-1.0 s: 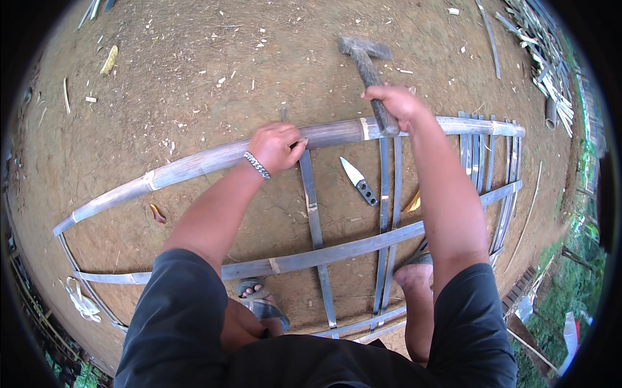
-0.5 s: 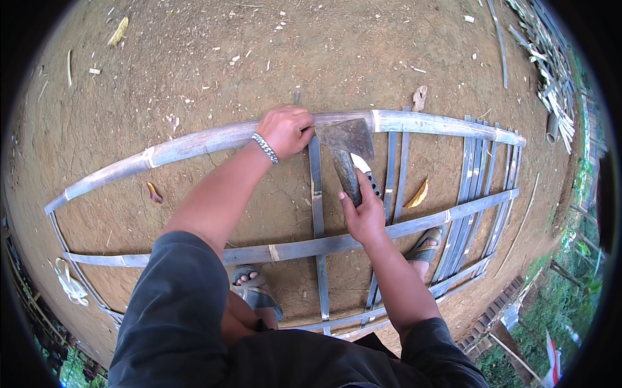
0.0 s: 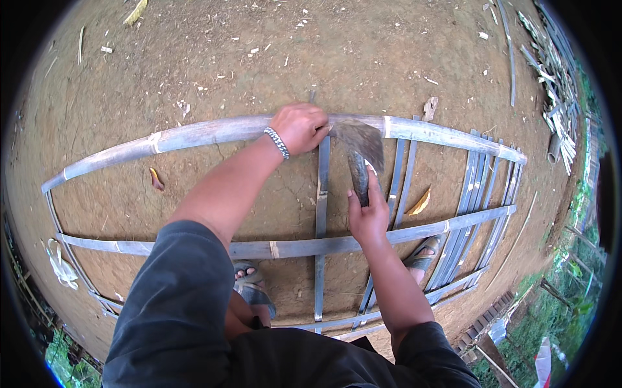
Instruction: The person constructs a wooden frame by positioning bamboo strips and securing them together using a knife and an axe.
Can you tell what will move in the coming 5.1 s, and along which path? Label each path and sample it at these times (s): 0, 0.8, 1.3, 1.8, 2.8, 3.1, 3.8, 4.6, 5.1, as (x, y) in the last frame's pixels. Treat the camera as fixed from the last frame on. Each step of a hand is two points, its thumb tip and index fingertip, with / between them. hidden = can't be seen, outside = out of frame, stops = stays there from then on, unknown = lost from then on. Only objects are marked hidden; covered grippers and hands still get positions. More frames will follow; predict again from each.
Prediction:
axe with wooden handle: (358, 160) (371, 160) (368, 158) (370, 151) (339, 156) (370, 134) (336, 148) (336, 155) (426, 82)
left hand: (323, 128)/(319, 125) (318, 119)/(316, 115) (287, 95)/(284, 91) (287, 95)/(285, 92) (287, 99)/(286, 95) (288, 99)/(286, 97) (289, 99)/(287, 99) (290, 99)/(288, 96) (285, 97)/(285, 90)
right hand: (352, 191)/(370, 166) (357, 188)/(373, 162) (362, 189)/(375, 162) (360, 189)/(372, 162) (352, 199)/(363, 171) (361, 181)/(387, 152) (350, 194)/(363, 171) (345, 189)/(355, 157) (413, 123)/(423, 93)

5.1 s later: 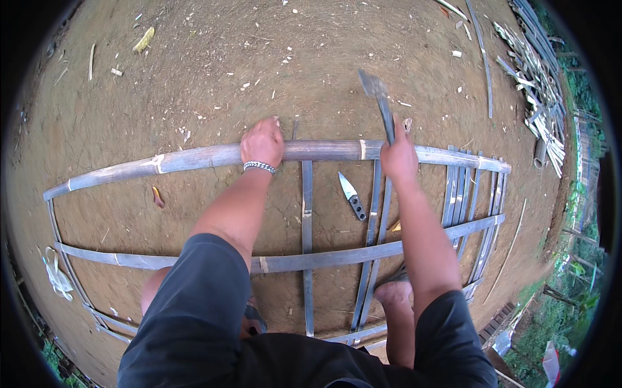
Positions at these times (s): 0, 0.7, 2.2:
axe with wooden handle: (382, 103) (445, 111) (445, 111)
small knife with black handle: (351, 196) (350, 190) (381, 93)
left hand: (274, 126)/(274, 120) (283, 169)/(308, 175) (323, 215)/(322, 223)
right hand: (390, 144)/(397, 116) (349, 212)/(355, 196) (384, 112)/(393, 93)

